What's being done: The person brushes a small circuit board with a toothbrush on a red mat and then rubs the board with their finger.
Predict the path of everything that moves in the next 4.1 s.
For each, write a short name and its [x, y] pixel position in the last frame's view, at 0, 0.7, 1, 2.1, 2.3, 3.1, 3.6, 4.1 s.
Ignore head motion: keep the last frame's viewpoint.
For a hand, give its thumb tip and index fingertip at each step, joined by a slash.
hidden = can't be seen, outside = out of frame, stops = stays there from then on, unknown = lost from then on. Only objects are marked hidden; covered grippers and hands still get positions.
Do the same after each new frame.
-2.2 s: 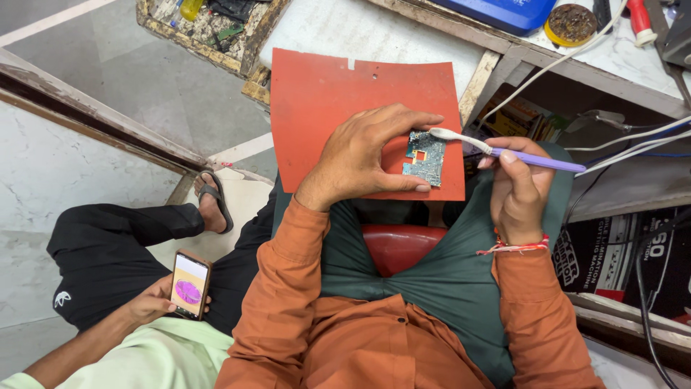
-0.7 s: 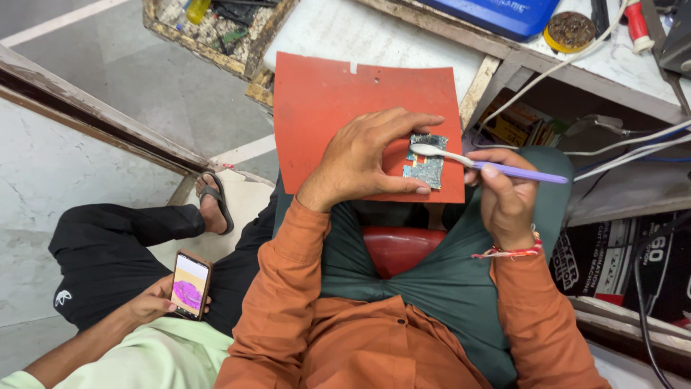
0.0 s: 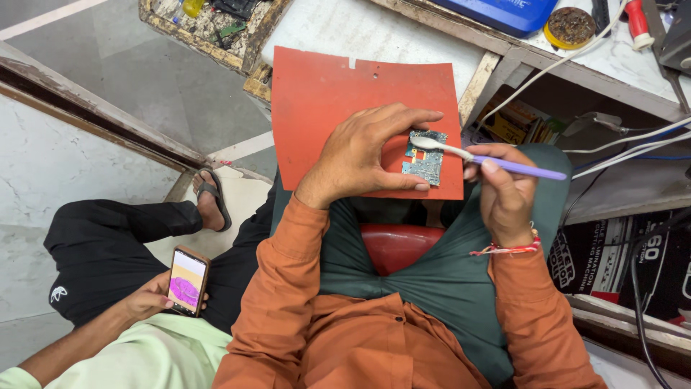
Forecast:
purple and white toothbrush: [488, 161] [498, 161] [507, 161] [505, 159] [499, 160] [494, 165] [490, 164] [505, 158]
left hand: [425, 190]/[438, 115] [425, 190]/[437, 117] [425, 192]/[437, 119] [424, 193]/[432, 99] [425, 193]/[433, 100] [428, 193]/[436, 102] [425, 194]/[435, 112] [426, 192]/[434, 112]
right hand: [489, 164]/[476, 152] [503, 160]/[488, 148] [511, 161]/[495, 151] [507, 160]/[493, 146] [499, 162]/[485, 149] [497, 164]/[479, 154] [490, 164]/[475, 153] [508, 157]/[490, 150]

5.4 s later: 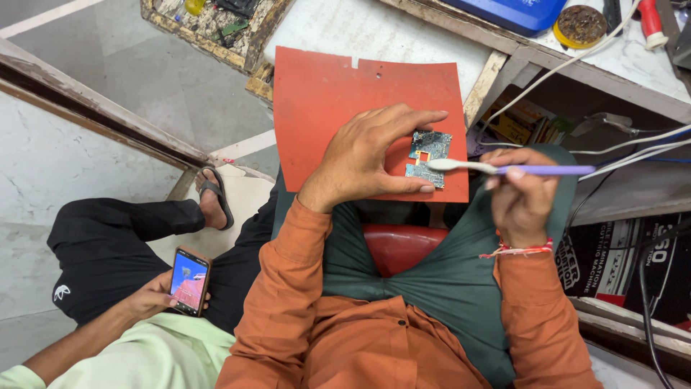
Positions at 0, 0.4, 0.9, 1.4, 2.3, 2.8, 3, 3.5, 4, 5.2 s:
purple and white toothbrush: [510, 170] [507, 175] [515, 171] [514, 168] [507, 170] [518, 175] [500, 180] [495, 182] [505, 181] [486, 177]
right hand: [516, 173]/[495, 168] [510, 180]/[490, 176] [515, 177]/[494, 173] [519, 172]/[500, 163] [514, 173]/[493, 162] [517, 178]/[496, 174] [501, 184]/[482, 177] [495, 189]/[479, 179] [506, 186]/[488, 180] [490, 183]/[474, 171]

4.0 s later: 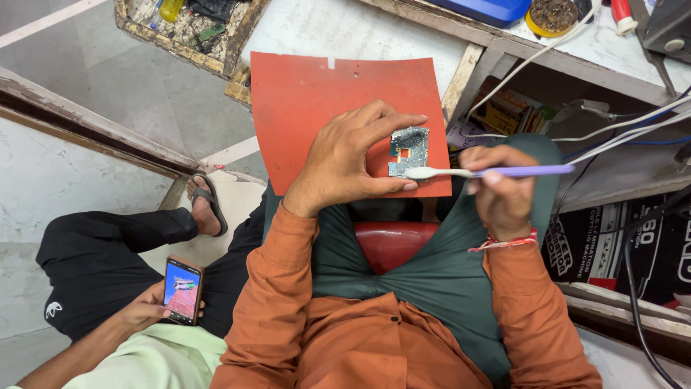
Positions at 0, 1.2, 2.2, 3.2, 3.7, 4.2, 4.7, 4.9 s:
purple and white toothbrush: [489, 173] [471, 169] [496, 165] [470, 171] [485, 169] [498, 169] [489, 171] [487, 169]
left hand: [412, 189]/[421, 118] [413, 188]/[422, 121] [413, 189]/[421, 123] [413, 189]/[421, 125] [413, 190]/[418, 128] [413, 194]/[420, 135] stops
right hand: [490, 177]/[473, 172] [475, 175]/[459, 164] [496, 167]/[474, 162] [473, 178]/[456, 166] [487, 176]/[467, 167] [496, 174]/[475, 168] [488, 175]/[473, 167] [485, 175]/[470, 166]

